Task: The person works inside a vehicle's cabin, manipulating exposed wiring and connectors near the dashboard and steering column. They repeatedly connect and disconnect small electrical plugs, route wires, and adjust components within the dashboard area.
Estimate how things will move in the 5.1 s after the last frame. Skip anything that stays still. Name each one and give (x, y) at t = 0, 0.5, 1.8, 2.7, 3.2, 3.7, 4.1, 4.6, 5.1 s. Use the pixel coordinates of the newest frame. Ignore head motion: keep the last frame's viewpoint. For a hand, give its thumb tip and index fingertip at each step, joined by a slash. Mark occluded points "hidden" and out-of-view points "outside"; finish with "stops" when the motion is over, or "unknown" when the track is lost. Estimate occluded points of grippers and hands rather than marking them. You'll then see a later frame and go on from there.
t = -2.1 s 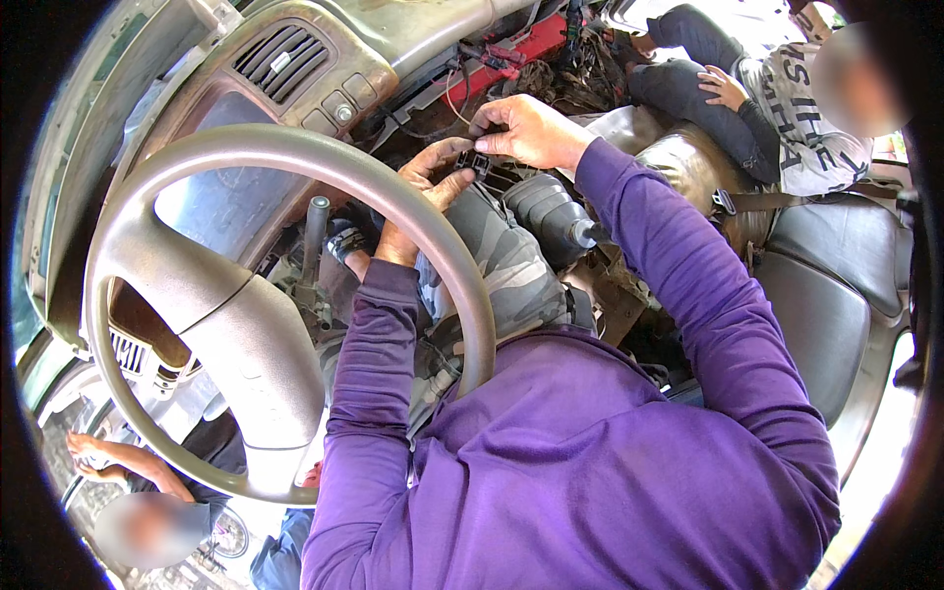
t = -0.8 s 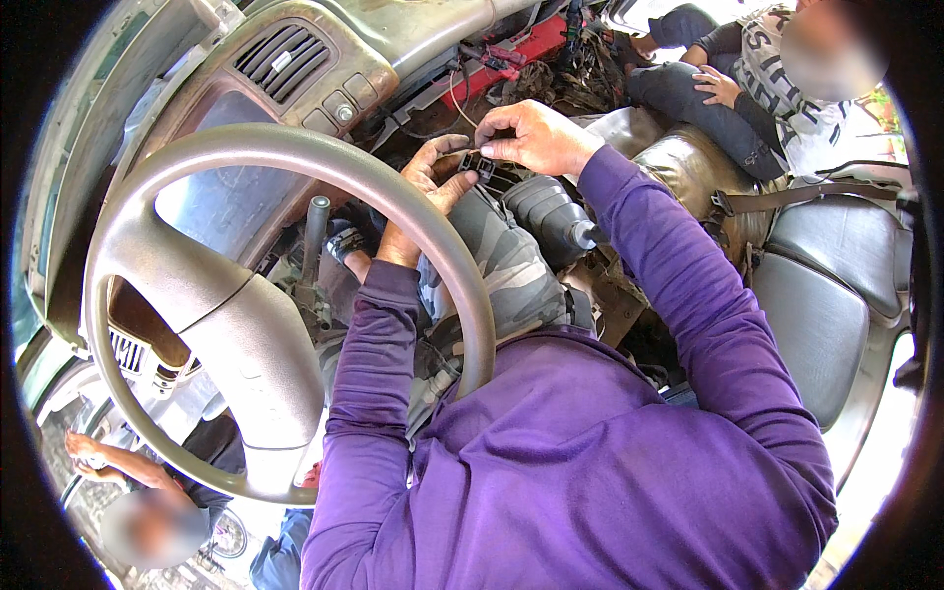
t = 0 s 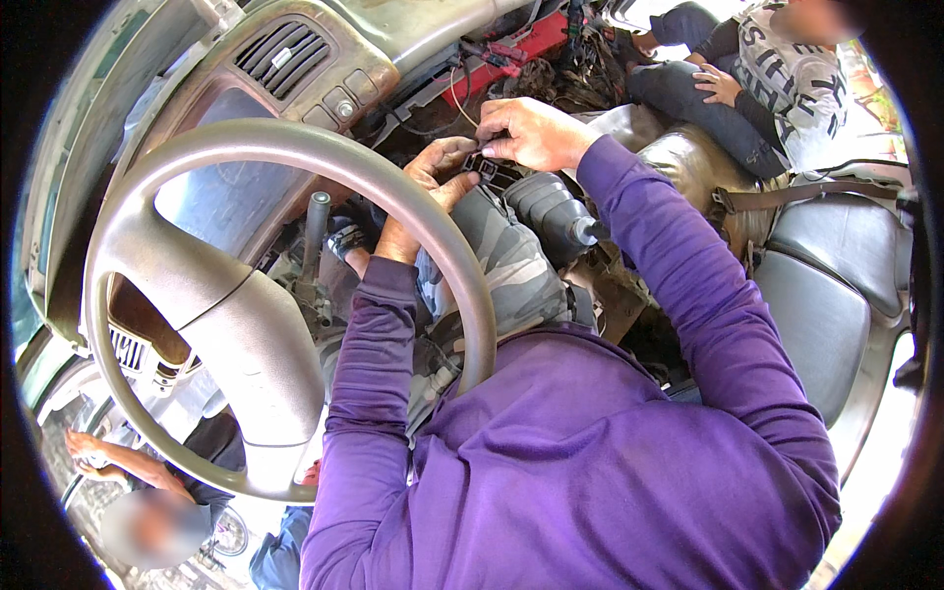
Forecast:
small black relay with copper coil: (479, 167) (482, 172) (443, 167) (451, 171) (445, 201) (434, 203) (430, 194) (438, 192) (442, 212)
cream-white wire: (454, 94) (458, 93) (454, 108) (453, 106) (444, 130) (437, 135) (434, 127) (438, 125) (431, 151)
thin blue wire: hidden hidden hidden hidden hidden (549, 109) (605, 78) (572, 78) hidden
left hand: (480, 178)/(472, 146) (480, 183)/(481, 153) (440, 180)/(439, 151) (449, 185)/(446, 158) (443, 212)/(433, 190) (433, 214)/(422, 194) (429, 205)/(419, 184) (435, 205)/(424, 181) (441, 217)/(428, 206)
right hand: (487, 156)/(485, 143) (490, 159)/(484, 143) (729, 243)/(732, 240) (600, 142)/(595, 137) (516, 162)/(522, 152) (531, 132)/(542, 128) (660, 70)/(656, 69) (604, 106)/(603, 108) (564, 118)/(562, 104)

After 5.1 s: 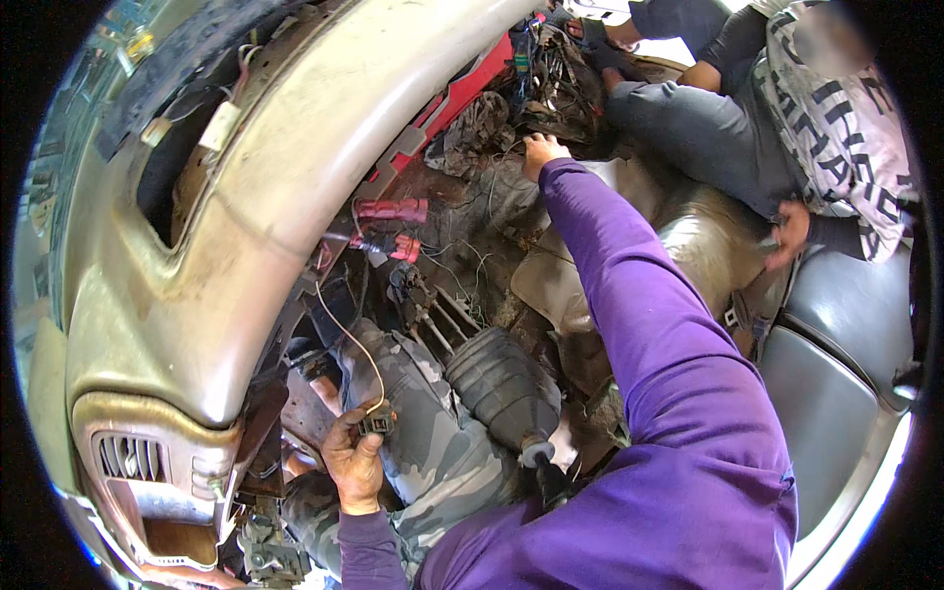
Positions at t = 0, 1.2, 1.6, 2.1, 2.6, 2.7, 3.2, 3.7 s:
cream-white wire: (347, 333) (322, 339) (333, 355) (343, 379) stops
small thin metal pick: hidden (544, 164) (486, 506) (406, 500) (393, 468) stops
left hand: (375, 442)/(361, 409) (379, 422)/(362, 390) (390, 424)/(377, 398) (386, 435)/(370, 406) stops
right hand: (531, 164)/(528, 141) (548, 168)/(540, 152) (513, 511)/(502, 503) (428, 510)/(429, 498) (404, 476)/(405, 462) (403, 472)/(404, 459) (396, 471)/(412, 459) (399, 475)/(405, 466)

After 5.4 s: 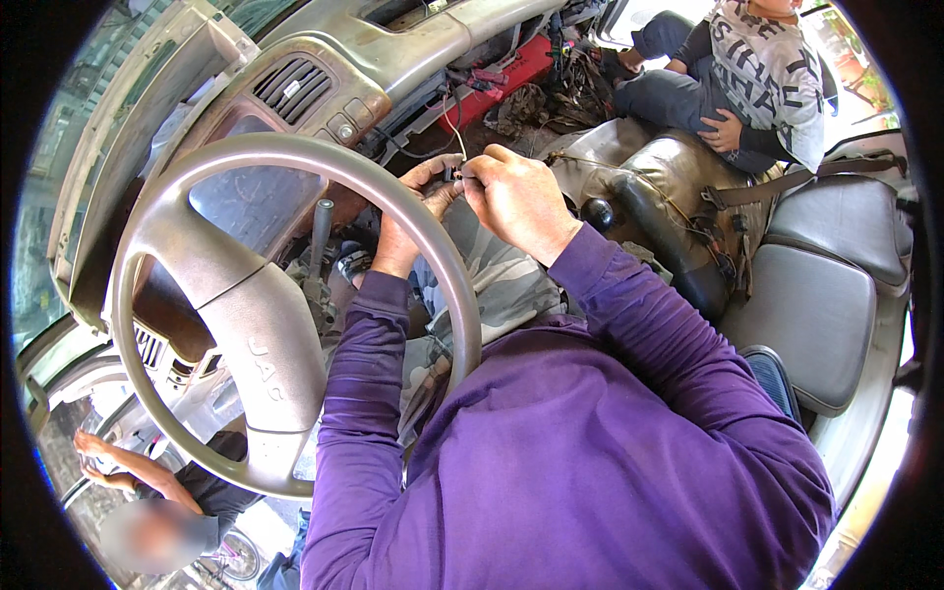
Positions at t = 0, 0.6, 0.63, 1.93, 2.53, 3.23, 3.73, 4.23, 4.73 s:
small black relay with copper coil: (453, 176) (455, 179) (455, 178) (458, 175) (457, 176) (446, 217) (464, 204) (474, 207) (462, 185)
cream-white wire: (451, 125) (453, 128) (452, 126) (451, 125) (456, 117) (470, 122) (466, 138) (463, 123) (463, 123)
small thin metal pick: (466, 177) hidden hidden (468, 177) hidden hidden hidden hidden (604, 137)
left hand: (463, 186)/(458, 159) (462, 188)/(458, 165) (462, 188)/(458, 165) (463, 184)/(457, 159) (456, 188)/(453, 164) (440, 217)/(450, 202) (463, 194)/(470, 199) (475, 190)/(483, 191) (456, 191)/(460, 162)
right hand: (470, 185)/(474, 179) (470, 189)/(475, 184) (471, 189)/(475, 184) (472, 181)/(474, 172) (470, 138)/(466, 136) (485, 160)/(487, 143) (480, 200)/(495, 160) (486, 213)/(498, 162) (577, 140)/(583, 139)

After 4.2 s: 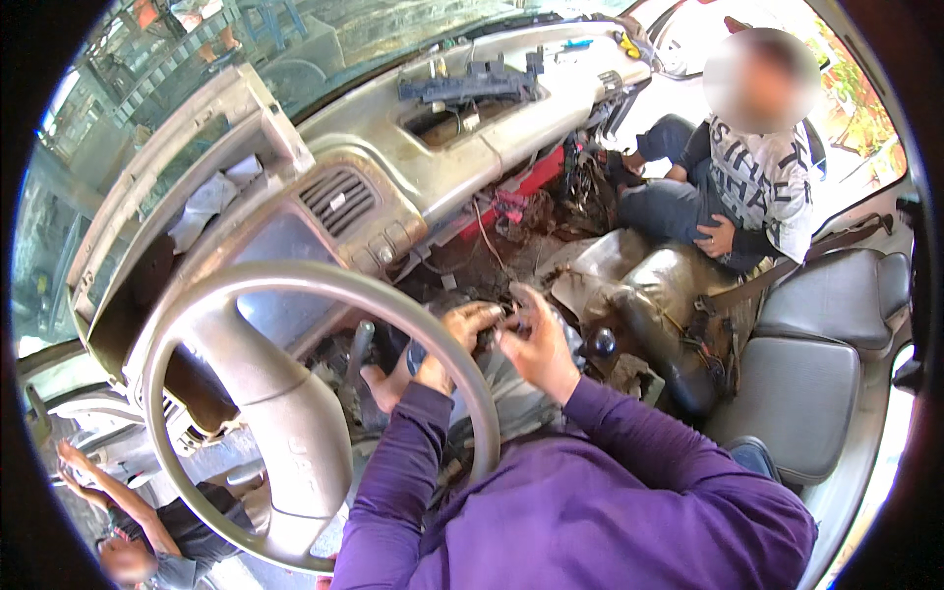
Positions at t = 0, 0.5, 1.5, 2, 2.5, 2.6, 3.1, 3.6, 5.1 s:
small black relay with copper coil: (488, 324) (482, 309) (483, 252) (437, 407) (424, 124) (432, 127) (413, 122) (419, 120) (421, 123)
brown wire with white plug: (472, 122) (472, 122) (472, 122) (467, 126) (446, 124) (454, 124) (440, 118) stops
left hand: (491, 310)/(497, 310) (478, 316)/(480, 286) (510, 268)/(448, 223) (447, 413)/(445, 405) (432, 107)/(413, 99) (439, 109)/(431, 107) (413, 108)/(413, 116) (418, 103)/(427, 108) (425, 106)/(423, 114)
right hand: (501, 335)/(514, 288) (588, 278)/(593, 276) (511, 248)/(495, 241) (485, 120)/(482, 126) (440, 119)/(441, 128) (447, 118)/(446, 127) (446, 112)/(439, 104) stops

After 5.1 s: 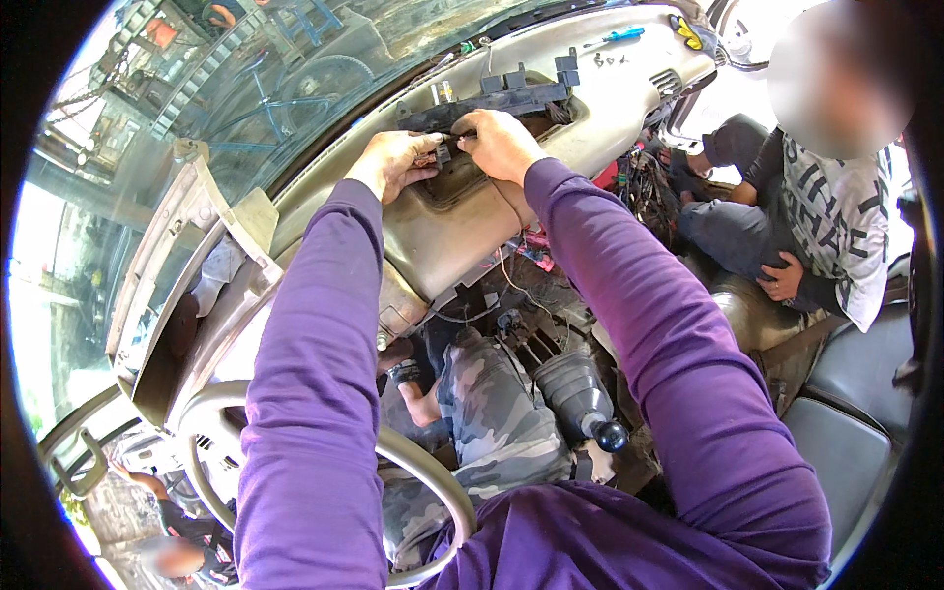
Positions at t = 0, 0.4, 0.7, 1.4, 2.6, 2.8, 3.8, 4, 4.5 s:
small black relay with copper coil: (437, 153) (427, 151) (437, 153) (439, 143) (447, 142) (426, 152) (478, 108) (468, 112) (439, 145)
brown wire with white plug: (465, 143) (462, 140) (468, 142) (478, 160) (480, 163) (466, 167) hidden hidden (479, 160)
left hand: (438, 134)/(439, 140) (432, 127)/(435, 137) (443, 132)/(442, 140) (449, 162)/(430, 131) (454, 149)/(433, 136) (428, 172)/(400, 146) (282, 546)/(281, 543) (270, 575)/(264, 567) (368, 399)/(382, 395)
right hand: (458, 142)/(456, 134) (457, 142)/(456, 137) (461, 143)/(461, 139) (462, 144)/(462, 139) (461, 140)/(462, 137) (452, 139)/(454, 134) (487, 106)/(490, 99) (481, 113)/(484, 107) (462, 136)/(465, 132)

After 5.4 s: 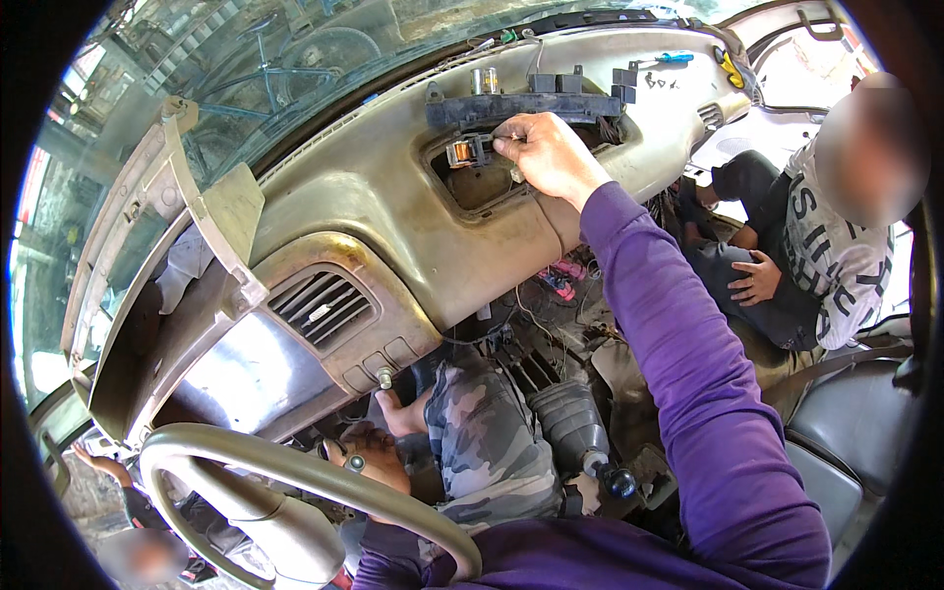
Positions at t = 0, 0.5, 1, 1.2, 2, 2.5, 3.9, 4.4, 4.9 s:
left hand: (331, 436)/(360, 422) (319, 430)/(347, 420) (313, 435)/(343, 446) (312, 427)/(340, 452) (313, 428)/(337, 446) (311, 427)/(339, 448) (396, 472)/(397, 475) (352, 490)/(312, 411) (479, 169)/(463, 129)

